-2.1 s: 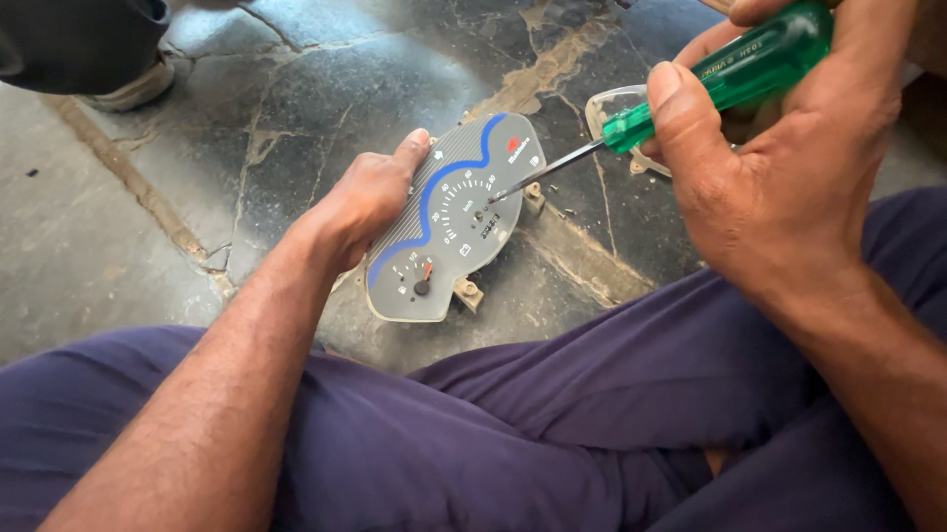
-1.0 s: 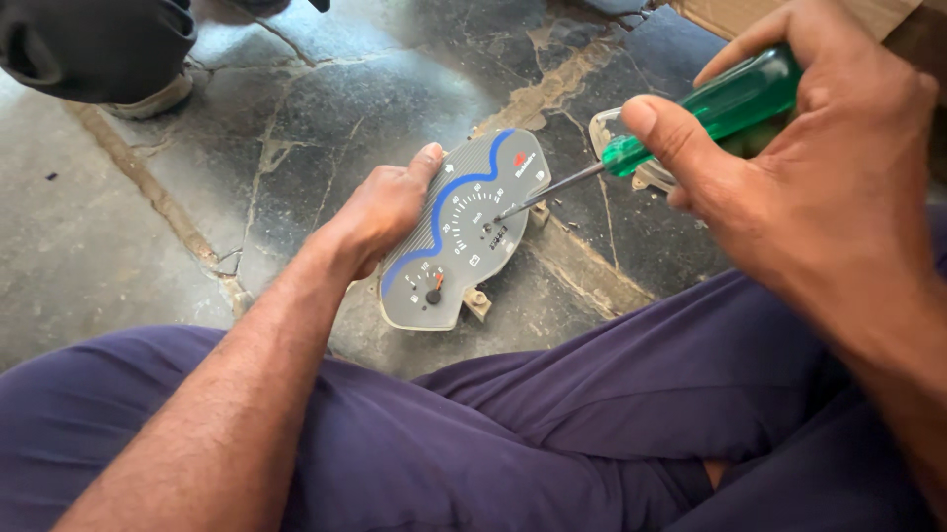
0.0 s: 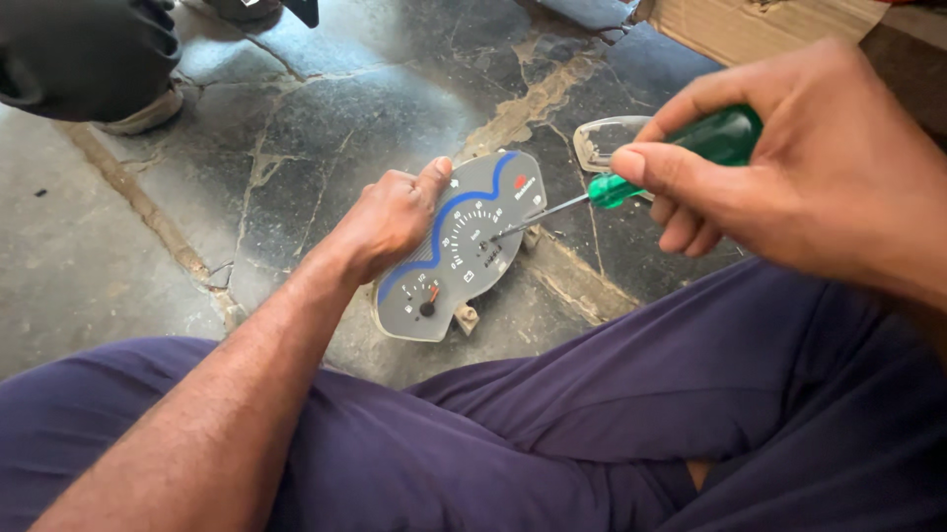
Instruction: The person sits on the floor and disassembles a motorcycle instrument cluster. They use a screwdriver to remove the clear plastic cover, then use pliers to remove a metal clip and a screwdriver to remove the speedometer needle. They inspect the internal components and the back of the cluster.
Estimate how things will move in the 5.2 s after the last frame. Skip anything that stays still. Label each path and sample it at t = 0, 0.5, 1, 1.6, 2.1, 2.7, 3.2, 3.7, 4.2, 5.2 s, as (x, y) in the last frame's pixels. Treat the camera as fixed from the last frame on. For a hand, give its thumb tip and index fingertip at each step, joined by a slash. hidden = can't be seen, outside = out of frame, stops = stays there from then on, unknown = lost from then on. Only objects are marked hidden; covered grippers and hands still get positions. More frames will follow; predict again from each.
green-handled screwdriver: (617, 188) (621, 198) (639, 210) (638, 231) (630, 227) (617, 226) (635, 235) (640, 203) (571, 179) (584, 262)
left hand: (445, 159)/(438, 211) (451, 160)/(444, 208) (459, 158)/(442, 204) (461, 159)/(452, 198) (463, 158)/(454, 197) (462, 161)/(453, 200) (464, 162)/(453, 199) (462, 158)/(451, 194) (455, 155)/(452, 189) (451, 146)/(449, 204)
right hand: (632, 161)/(638, 166) (636, 194)/(639, 187) (679, 242)/(647, 198) (624, 246)/(584, 221) (640, 238)/(619, 232) (677, 257)/(597, 225) (719, 266)/(609, 221) (665, 249)/(645, 193) (592, 215)/(580, 171) outside

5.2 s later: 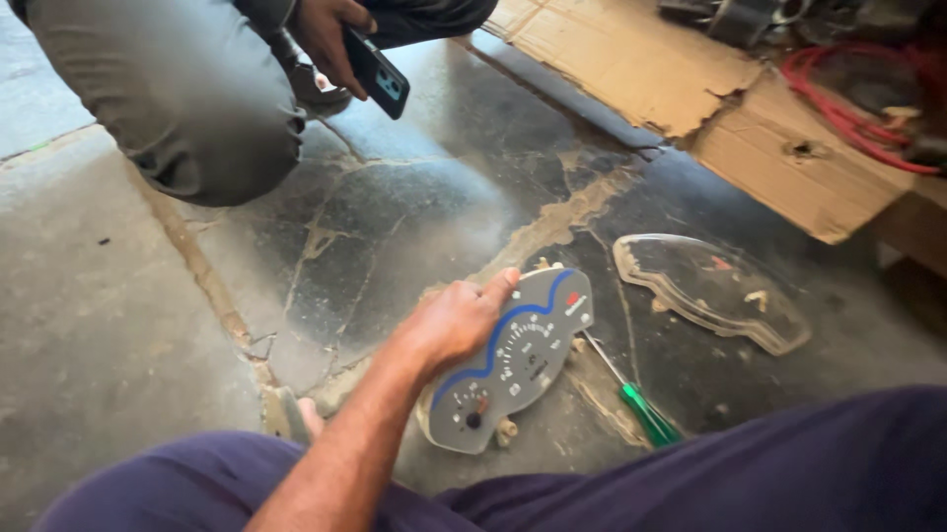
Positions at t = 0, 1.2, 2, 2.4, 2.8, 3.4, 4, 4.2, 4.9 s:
grey motorcycle instrument cluster: (507, 359) (491, 356) (447, 347) (442, 348) (454, 350) (465, 364) (482, 357) stops
red-handled pliers: hidden outside (587, 376) (576, 376) (591, 362) (599, 375) (584, 416) stops
left hand: (513, 273)/(495, 317) (497, 267)/(459, 295) (450, 269)/(400, 291) (442, 265)/(398, 295) (452, 266)/(428, 301) (475, 283)/(432, 316) (500, 282)/(459, 293) (505, 285)/(466, 298) (513, 293)/(479, 310)
right hand: (654, 93)/(663, 57) (813, 86)/(791, 56) (629, 365)/(611, 348) (553, 408)/(589, 355) (576, 337)/(601, 347) (610, 395)/(588, 369) (567, 415)/(576, 448) (567, 406)/(569, 440) (562, 397)/(562, 432)

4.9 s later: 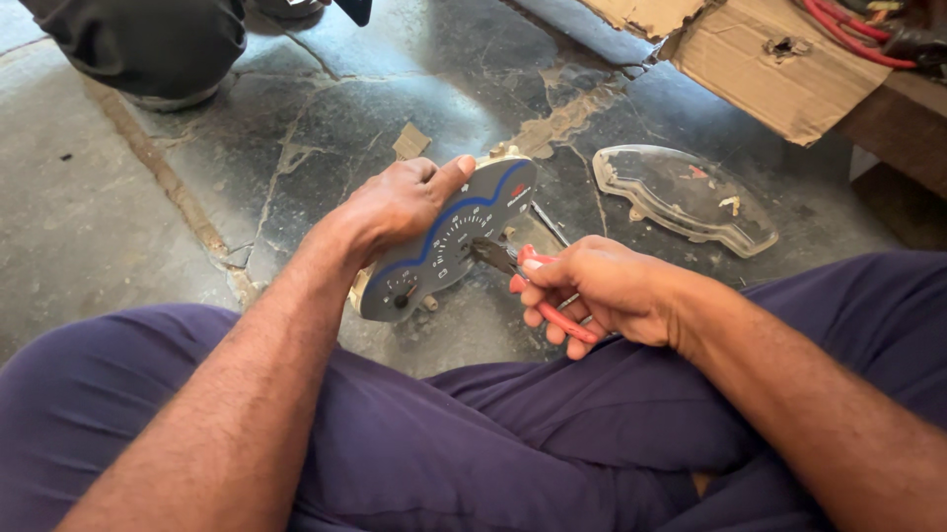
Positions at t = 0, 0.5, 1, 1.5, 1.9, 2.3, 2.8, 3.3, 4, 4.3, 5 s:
grey motorcycle instrument cluster: (448, 239) (450, 237) (449, 239) (448, 239) (450, 240) (447, 239) (448, 231) (440, 232) (438, 139) (441, 118) (447, 108)
red-handled pliers: (539, 279) (536, 279) (533, 284) (533, 282) (530, 283) (530, 282) (539, 267) (523, 250) (563, 155) (559, 145) (560, 142)
left hand: (470, 161)/(443, 192) (474, 162)/(446, 189) (470, 160)/(440, 183) (471, 164)/(439, 183) (469, 165)/(447, 189) (469, 165)/(448, 187) (456, 148)/(448, 192) (447, 148)/(428, 190) (366, 67)/(415, 115) (349, 37)/(413, 83) (361, 47)/(417, 80)
right hand: (522, 261)/(523, 296) (523, 270)/(517, 291) (519, 266)/(514, 297) (525, 265)/(515, 296) (519, 267)/(519, 292) (518, 266)/(517, 292) (526, 265)/(530, 287) (518, 239)/(505, 278) (556, 198)/(557, 168) (552, 186)/(558, 157) (570, 170)/(571, 153)

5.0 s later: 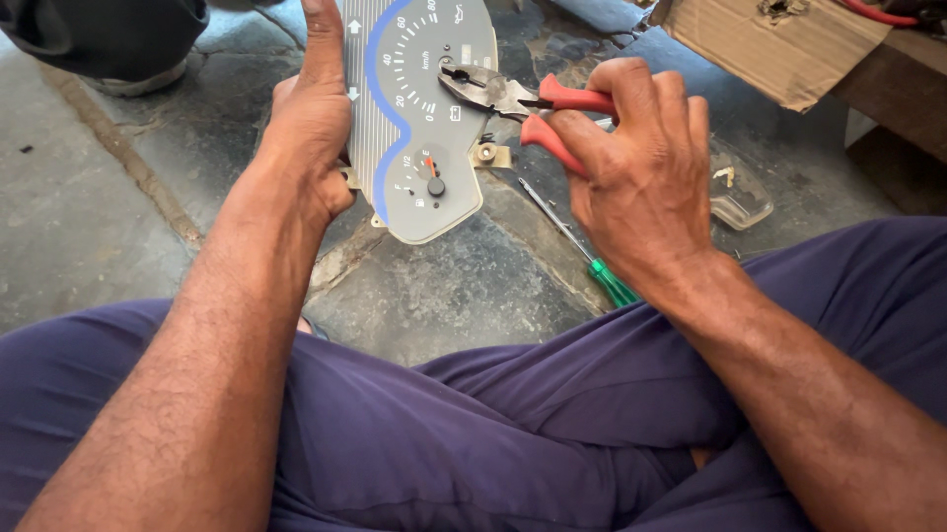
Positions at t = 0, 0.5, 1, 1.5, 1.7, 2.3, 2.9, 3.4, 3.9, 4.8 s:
grey motorcycle instrument cluster: (419, 80) (418, 101) (418, 165) (415, 174) (418, 176) (420, 185) (422, 203) (431, 209) (439, 211) (452, 213)
red-handled pliers: (542, 112) (539, 122) (547, 177) (551, 239) (551, 235) (555, 242) (550, 217) (534, 248) (536, 245) (542, 240)
left hand: (312, 6)/(386, 52) (331, 2)/(393, 79) (366, 87)/(400, 140) (371, 97)/(384, 153) (380, 96)/(379, 143) (391, 108)/(374, 132) (406, 91)/(400, 130) (408, 92)/(440, 148) (442, 97)/(463, 138) (467, 102)/(470, 148)
right hand: (554, 144)/(555, 125) (539, 152)/(550, 134) (523, 209)/(543, 183) (528, 275)/(541, 250) (542, 282)/(547, 249) (551, 271)/(563, 264) (529, 230)/(534, 252) (512, 230)/(522, 276) (523, 224)/(535, 279) (549, 211)/(534, 253)

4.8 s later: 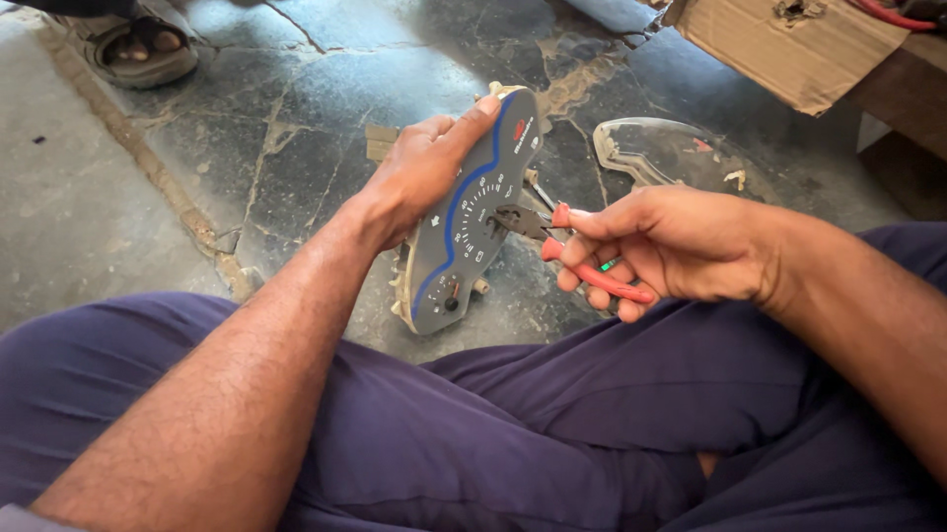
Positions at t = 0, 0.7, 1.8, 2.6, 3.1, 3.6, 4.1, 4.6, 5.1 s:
grey motorcycle instrument cluster: (471, 211) (477, 214) (444, 213) (438, 214) (451, 226) (460, 231) stops
green-handled screwdriver: (584, 239) (584, 239) (584, 239) (586, 240) (661, 204) (602, 306) (608, 314) (615, 302) (618, 237)
red-handled pliers: (570, 244) (578, 247) (578, 231) (538, 279) stops
left hand: (489, 102)/(489, 147) (504, 108)/(497, 153) (441, 98)/(459, 145) (434, 98)/(457, 143) (458, 107)/(450, 166) (471, 110)/(465, 178) (473, 110)/(465, 181) (473, 110)/(467, 183) (473, 112)/(473, 177)
right hand: (569, 212)/(552, 252) (573, 213)/(558, 262) (552, 243)/(591, 258) (613, 292)/(607, 246) (654, 255)/(646, 179) (621, 341)/(595, 292) (628, 347)/(601, 304) (629, 336)/(603, 306) (620, 252)/(592, 240)

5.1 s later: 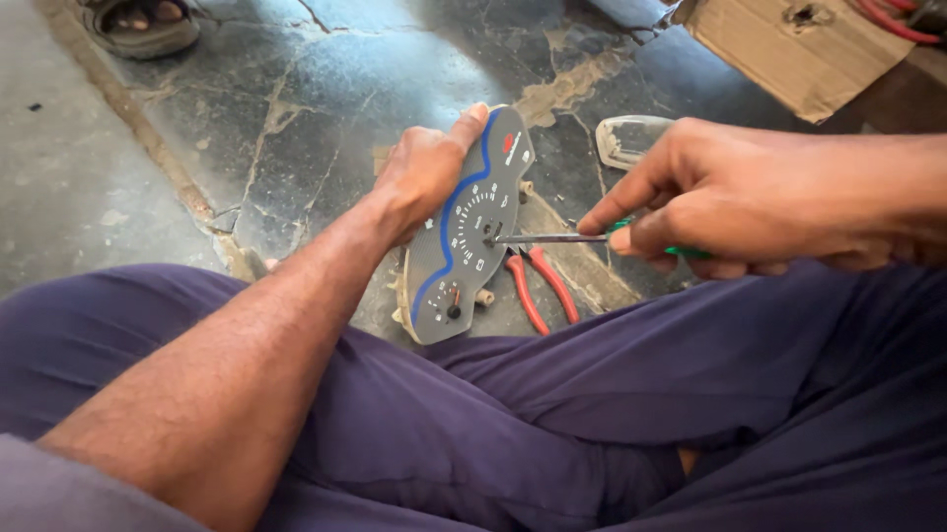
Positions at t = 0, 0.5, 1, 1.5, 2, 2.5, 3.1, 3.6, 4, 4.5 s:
green-handled screwdriver: (618, 238) (613, 237) (615, 244) (626, 232) (634, 241) (637, 240) (634, 241) (621, 238) (633, 230) (638, 231)
left hand: (479, 107)/(477, 172) (477, 105)/(480, 167) (475, 108)/(476, 166) (474, 108)/(463, 168) (476, 107)/(470, 164) (477, 109)/(463, 163) stops
right hand: (621, 253)/(593, 239) (610, 258)/(570, 233) (659, 269)/(629, 226) (662, 239)/(641, 181) (705, 222)/(714, 214) (687, 232)/(694, 191) (672, 258)/(670, 216) (648, 233)/(701, 153) (662, 225)/(692, 167) (698, 216)/(719, 170)

